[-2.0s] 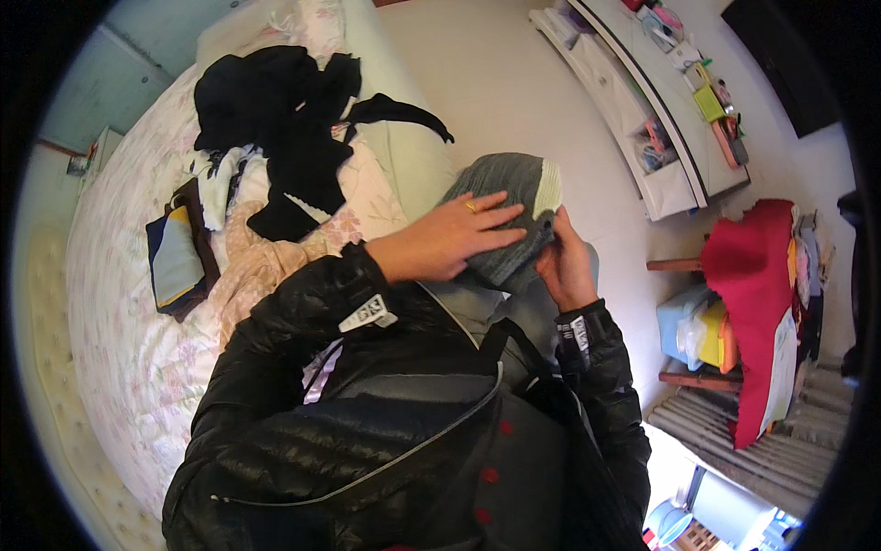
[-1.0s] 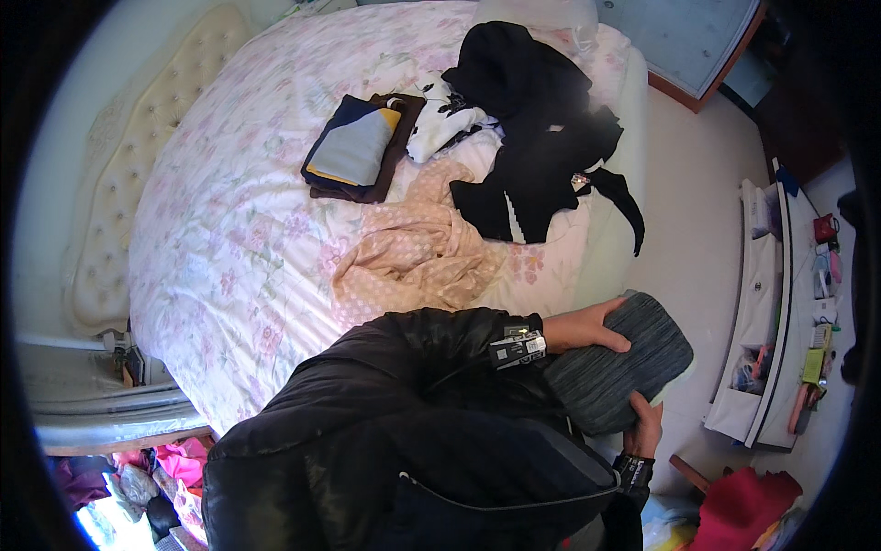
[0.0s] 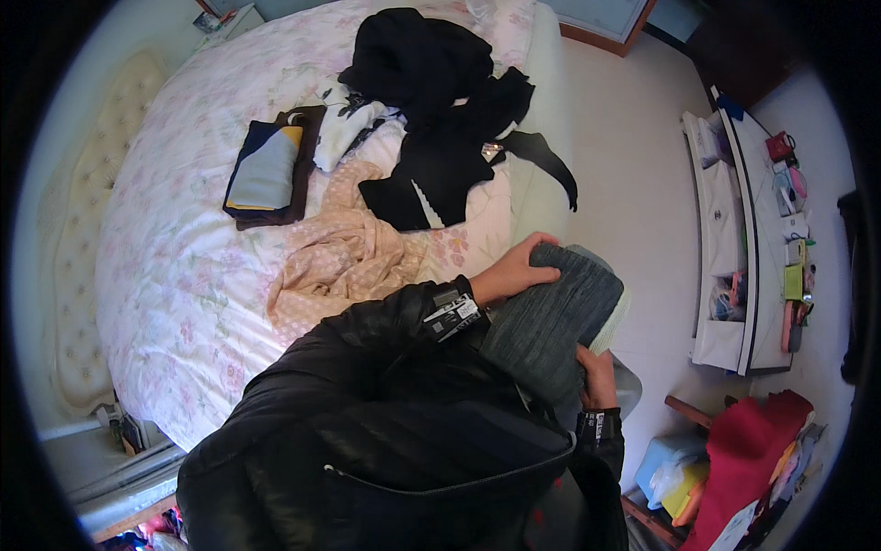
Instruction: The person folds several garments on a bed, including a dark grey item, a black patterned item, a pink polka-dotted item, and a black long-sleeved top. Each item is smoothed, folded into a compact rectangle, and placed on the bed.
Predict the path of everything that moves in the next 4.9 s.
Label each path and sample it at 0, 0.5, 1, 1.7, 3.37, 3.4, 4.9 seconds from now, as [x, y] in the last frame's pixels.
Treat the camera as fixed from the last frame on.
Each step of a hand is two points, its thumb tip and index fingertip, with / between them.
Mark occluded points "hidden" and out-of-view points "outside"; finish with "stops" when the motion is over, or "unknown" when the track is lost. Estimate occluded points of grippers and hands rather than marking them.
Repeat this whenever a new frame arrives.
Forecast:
dark grey folded garment: [553, 322] [562, 327] [560, 330] [592, 294] [525, 51] stops
black sweater with sequined stripes: [447, 154] [447, 154] [447, 154] [447, 154] [447, 154] [447, 154] [562, 319]
left hand: [559, 277]/[560, 246] [565, 315]/[592, 269] [531, 329]/[544, 256] [566, 297]/[577, 281] [429, 197]/[427, 162] [431, 208]/[430, 168] [560, 314]/[546, 302]
right hand: [576, 348]/[581, 321] [579, 348]/[576, 325] [573, 364]/[576, 335] [602, 341]/[607, 312] [608, 336]/[606, 324] [608, 339]/[607, 328] [580, 372]/[588, 347]

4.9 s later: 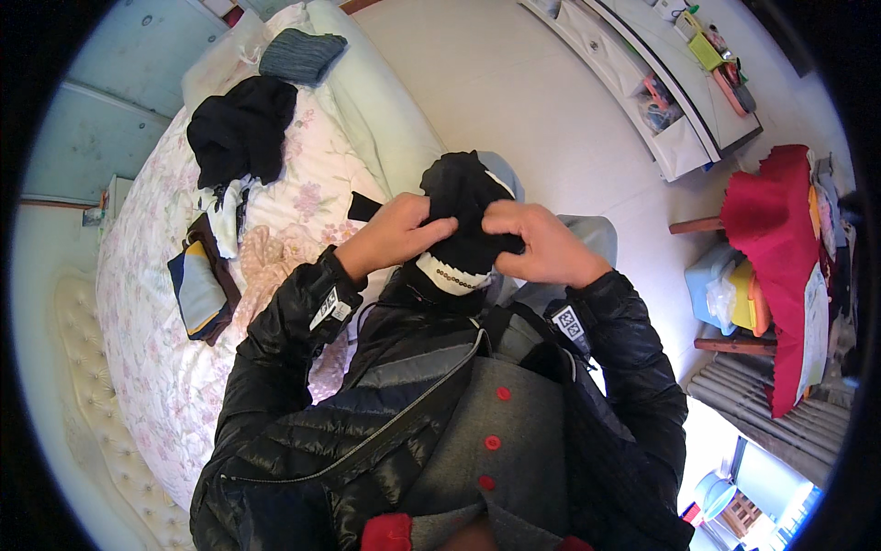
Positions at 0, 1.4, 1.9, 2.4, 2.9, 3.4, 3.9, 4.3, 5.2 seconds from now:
black sweater with sequined stripes: [461, 227] [485, 192] [499, 191] [507, 185] [498, 169] [432, 119] [428, 106] [549, 36] [464, 113]
left hand: [447, 224]/[434, 224] [528, 136]/[551, 57] [533, 129]/[549, 93] [498, 86]/[485, 73] [509, 79]/[516, 64] outside outside unknown
right hand: [498, 259]/[491, 234] [522, 89]/[509, 70] [542, 83]/[534, 95] [557, 88]/[547, 98] [556, 139]/[527, 109] [559, 139]/[548, 100] [508, 140]/[493, 109] [704, 86]/[699, 72] [524, 242]/[534, 220]

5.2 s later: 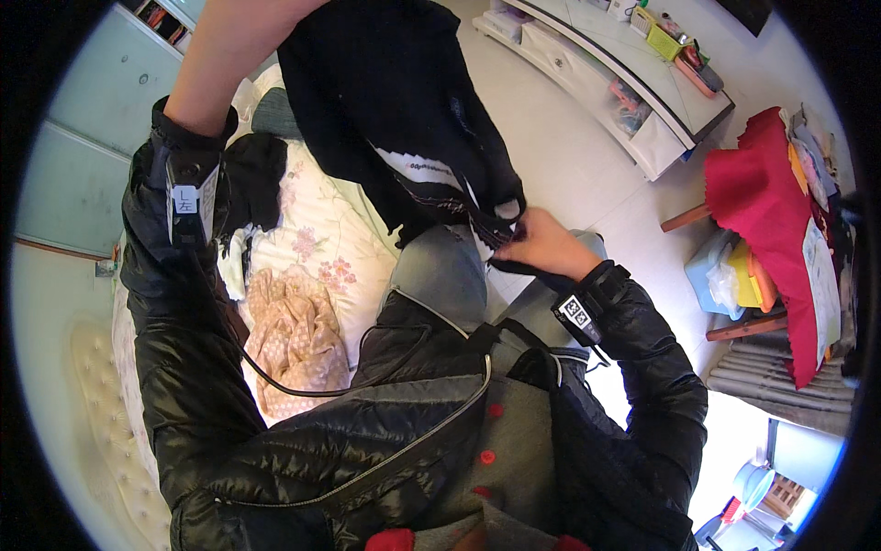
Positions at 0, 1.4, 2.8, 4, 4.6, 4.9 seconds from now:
black sweater with sequined stripes: [413, 145] [484, 3] [549, 98] [629, 111] [631, 158] [628, 148]

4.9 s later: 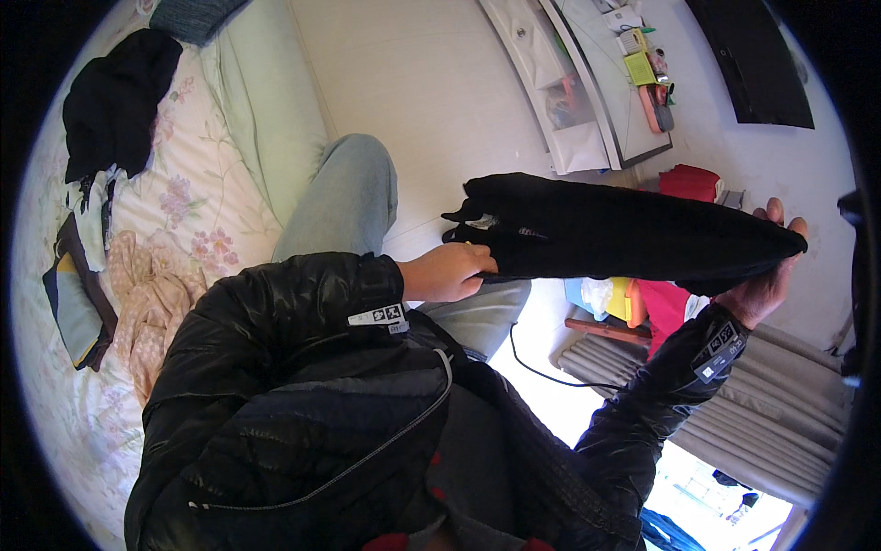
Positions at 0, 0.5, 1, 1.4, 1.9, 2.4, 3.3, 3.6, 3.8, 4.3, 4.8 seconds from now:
black sweater with sequined stripes: [613, 237] [631, 245] [642, 229] [681, 199] [676, 191] [673, 177] [425, 376] [435, 421] [436, 479] [437, 458] [423, 349]
left hand: [477, 283]/[490, 274] [480, 233]/[485, 218] [424, 146]/[419, 137] [388, 43]/[376, 32] [372, 46]/[372, 36] unknown
right hand: [795, 256]/[783, 240] [807, 268]/[796, 247] [797, 258]/[794, 229] [784, 211]/[775, 190] [776, 200]/[765, 180] [773, 189]/[768, 161] [497, 390]/[499, 387] [470, 375]/[468, 370] [462, 408]/[479, 367] [385, 492]/[366, 442] [379, 460]/[359, 438]

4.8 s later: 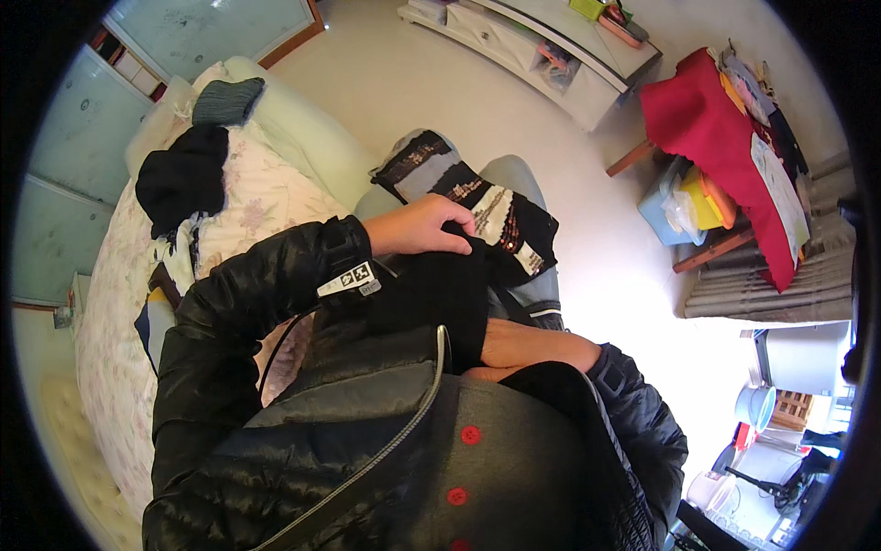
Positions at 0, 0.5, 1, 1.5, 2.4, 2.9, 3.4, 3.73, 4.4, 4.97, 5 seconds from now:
black sweater with sequined stripes: [475, 227] [477, 225] [479, 220] [479, 217] [481, 217] [505, 200] [489, 207] [504, 206] [474, 187] [483, 189] [489, 194]
left hand: [468, 249]/[468, 233] [457, 283]/[463, 276] [472, 231]/[481, 224] [473, 227]/[481, 216] [481, 235]/[480, 195] [531, 242]/[531, 200] [406, 220]/[411, 221] [444, 172]/[448, 170] [338, 123]/[365, 111] [382, 149]/[411, 119] [404, 179]/[440, 134]
right hand: [466, 379]/[440, 359] [481, 335]/[446, 309] [548, 192]/[524, 192] [544, 199]/[544, 221] [521, 214]/[527, 215] [580, 218]/[580, 205] [569, 242]/[567, 234] [574, 254]/[574, 244] [573, 249]/[572, 241] [570, 244]/[568, 239] [570, 243]/[568, 239]

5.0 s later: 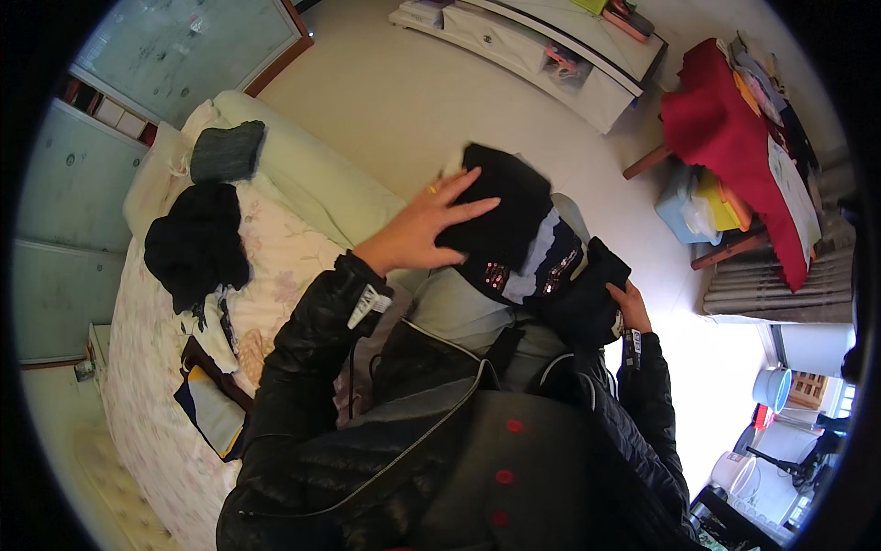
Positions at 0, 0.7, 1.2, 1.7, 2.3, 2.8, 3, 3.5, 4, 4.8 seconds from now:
black sweater with sequined stripes: [534, 251] [525, 256] [523, 257] [529, 263] [529, 265] [532, 263] [540, 263] [525, 266] [546, 258] [450, 270]
left hand: [454, 254]/[490, 206] [429, 199]/[430, 200] [415, 240]/[417, 215] [489, 281]/[498, 250] [484, 278]/[492, 248] [457, 195]/[465, 185] [513, 239]/[519, 214] [449, 226]/[434, 209] [495, 220]/[501, 193] [378, 234]/[410, 229]
right hand: [608, 284]/[604, 276] [603, 285]/[596, 274] [611, 269]/[611, 261] [599, 271]/[587, 267] [600, 280]/[587, 272] [601, 284]/[593, 265] [597, 283]/[589, 263] [601, 283]/[590, 269] [610, 241]/[610, 215] [425, 226]/[410, 204]

